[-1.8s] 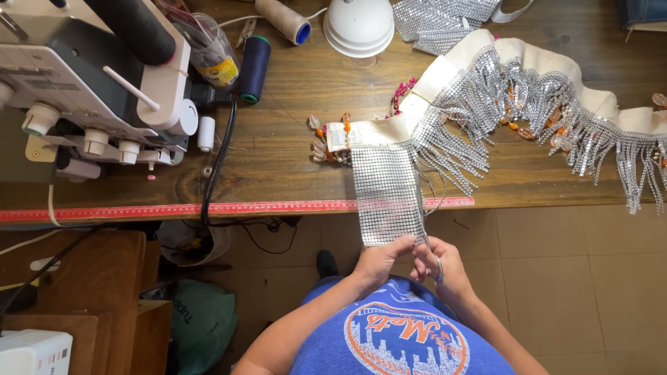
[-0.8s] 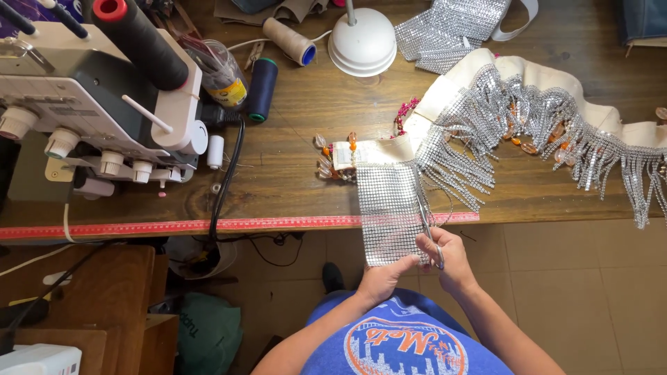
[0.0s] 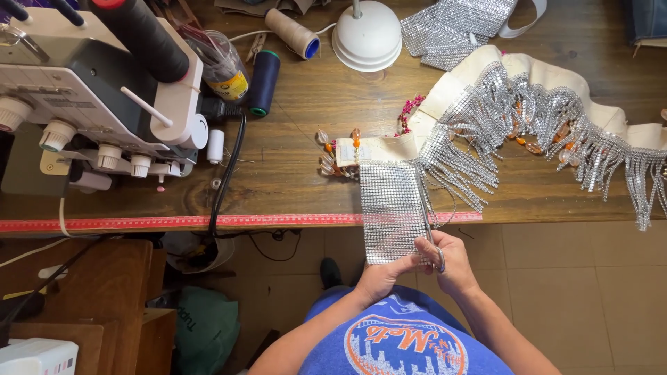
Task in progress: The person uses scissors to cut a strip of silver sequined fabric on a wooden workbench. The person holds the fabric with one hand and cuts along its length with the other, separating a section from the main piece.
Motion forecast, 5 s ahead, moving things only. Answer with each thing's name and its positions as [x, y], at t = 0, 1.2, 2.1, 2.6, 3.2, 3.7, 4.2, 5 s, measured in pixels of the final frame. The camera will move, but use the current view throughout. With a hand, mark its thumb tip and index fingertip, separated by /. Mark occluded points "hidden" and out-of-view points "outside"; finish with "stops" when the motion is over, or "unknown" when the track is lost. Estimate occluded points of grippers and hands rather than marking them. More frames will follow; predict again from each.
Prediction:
metal scissors: [429, 229] [427, 225] [420, 292] [420, 293] [424, 273] [426, 270] [426, 246] [425, 229]
left hand: [437, 252]/[430, 246] [426, 255]/[416, 254] [410, 260]/[412, 259] [409, 259]/[409, 259] [408, 260]/[406, 249] [410, 261]/[409, 252] [424, 263]/[415, 253] [413, 265]/[415, 247]
right hand: [415, 238]/[419, 247] [413, 235]/[417, 245] [416, 317]/[411, 316] [407, 316]/[413, 324] [415, 286]/[413, 290] [413, 280]/[416, 288] [411, 252]/[413, 266] [414, 237]/[424, 255]

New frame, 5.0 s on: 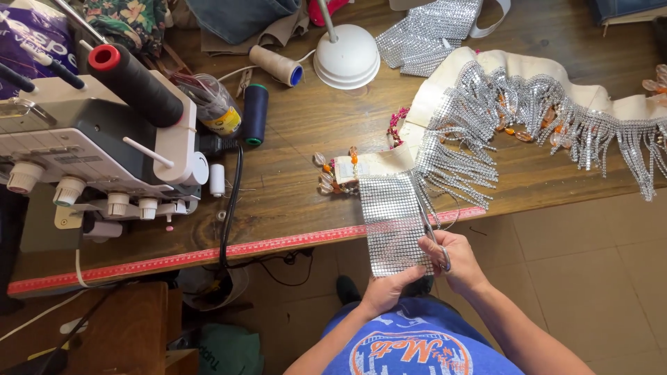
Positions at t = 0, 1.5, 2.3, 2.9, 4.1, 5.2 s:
metal scissors: [429, 229] [431, 305] [432, 307] [434, 299] [427, 270] [429, 264]
left hand: [423, 266]/[422, 247] [416, 267]/[415, 267] [418, 268]/[417, 267] [420, 271]/[416, 268] [422, 266]/[415, 270] [388, 261]/[388, 263]
right hand: [419, 238]/[432, 255] [423, 327]/[428, 334] [422, 327]/[430, 335] [420, 310]/[427, 318] [416, 278]/[416, 283] [412, 277]/[420, 285]

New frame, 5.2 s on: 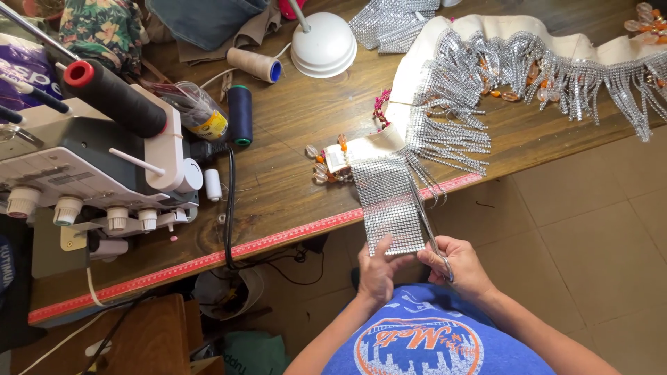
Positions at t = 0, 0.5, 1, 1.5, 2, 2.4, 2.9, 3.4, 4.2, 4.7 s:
metal scissors: [431, 237] [428, 226] [425, 220] [423, 216] [432, 236] [443, 279] stops
left hand: [390, 239]/[391, 242] [395, 237]/[387, 234] [398, 237]/[393, 235] [398, 238]/[395, 235] [408, 238]/[400, 233] [412, 241]/[407, 233] stops
right hand: [417, 252]/[426, 259] [414, 233]/[419, 244] [407, 231]/[414, 241] [408, 226]/[413, 234] [432, 248]/[432, 263] [449, 312]/[449, 315] [440, 308]/[442, 312] [444, 306]/[442, 310] [445, 306]/[445, 310] [442, 308]/[448, 315]

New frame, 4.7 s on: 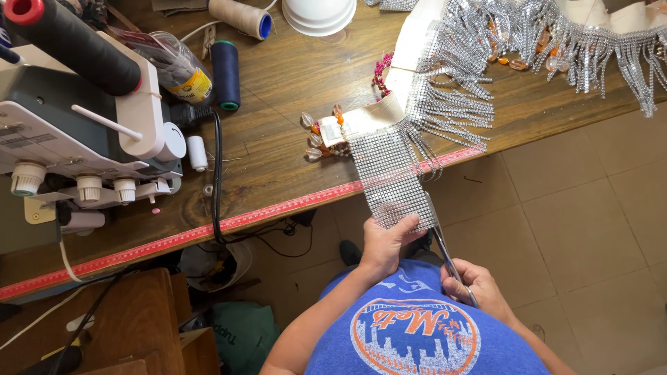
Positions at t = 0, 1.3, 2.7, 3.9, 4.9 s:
metal scissors: [446, 256] [439, 242] [436, 223] [426, 199] [425, 193]
right hand: [444, 282]/[448, 288] [425, 258]/[439, 263] [420, 226]/[426, 239] [414, 205]/[416, 217] [411, 198]/[417, 210]

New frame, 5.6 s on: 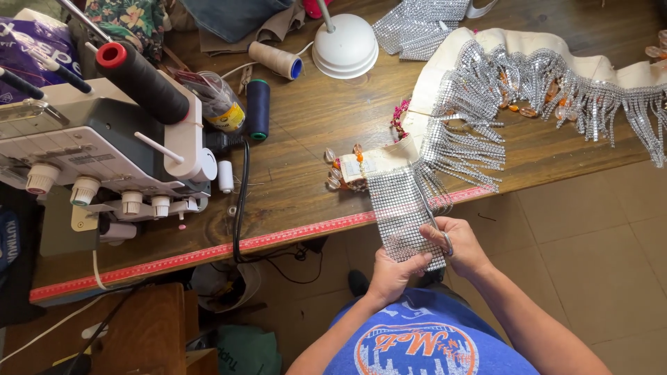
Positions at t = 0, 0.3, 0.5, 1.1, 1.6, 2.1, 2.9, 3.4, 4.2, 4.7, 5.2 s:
metal scissors: [432, 218] [446, 237] [458, 281] [458, 290] [456, 289] [450, 274] [443, 252] [441, 251] [432, 223] stops
left hand: [435, 255]/[424, 250] [431, 254]/[421, 246] [430, 251]/[422, 247] [433, 249]/[426, 243] [434, 249]/[425, 240] [433, 253]/[426, 246] [438, 257]/[426, 245] [442, 259]/[433, 248] [437, 254]/[428, 235] stops
right hand: [417, 224]/[423, 233] [444, 244]/[445, 266] [469, 315]/[456, 314] [459, 317]/[453, 319] [451, 318]/[460, 325] [452, 293]/[446, 298] [429, 258]/[434, 270] [426, 259]/[435, 271] [409, 228]/[419, 240] [408, 228]/[418, 239] [418, 232]/[431, 247]

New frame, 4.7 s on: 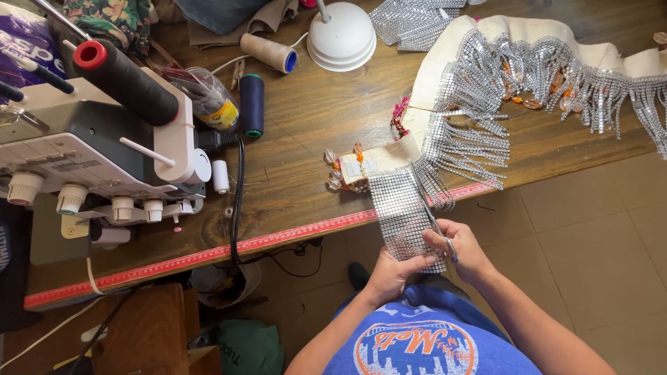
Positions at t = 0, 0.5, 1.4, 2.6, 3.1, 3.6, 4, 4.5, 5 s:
metal scissors: [434, 222] [435, 223] [462, 297] [461, 293] [453, 278] [452, 275] [447, 260] [443, 249] [441, 249]
left hand: [442, 256]/[434, 234] [440, 258]/[432, 238] [436, 256]/[432, 245] [438, 258]/[433, 247] [438, 258]/[430, 249] [436, 255]/[427, 248] [421, 231]/[419, 236] stops
right hand: [411, 228]/[421, 239] [420, 232]/[434, 247] [463, 328]/[462, 329] [455, 326]/[467, 332] [445, 293]/[451, 300] [440, 294]/[454, 301] [435, 271]/[438, 279] [430, 259]/[436, 270] [428, 267]/[437, 272]

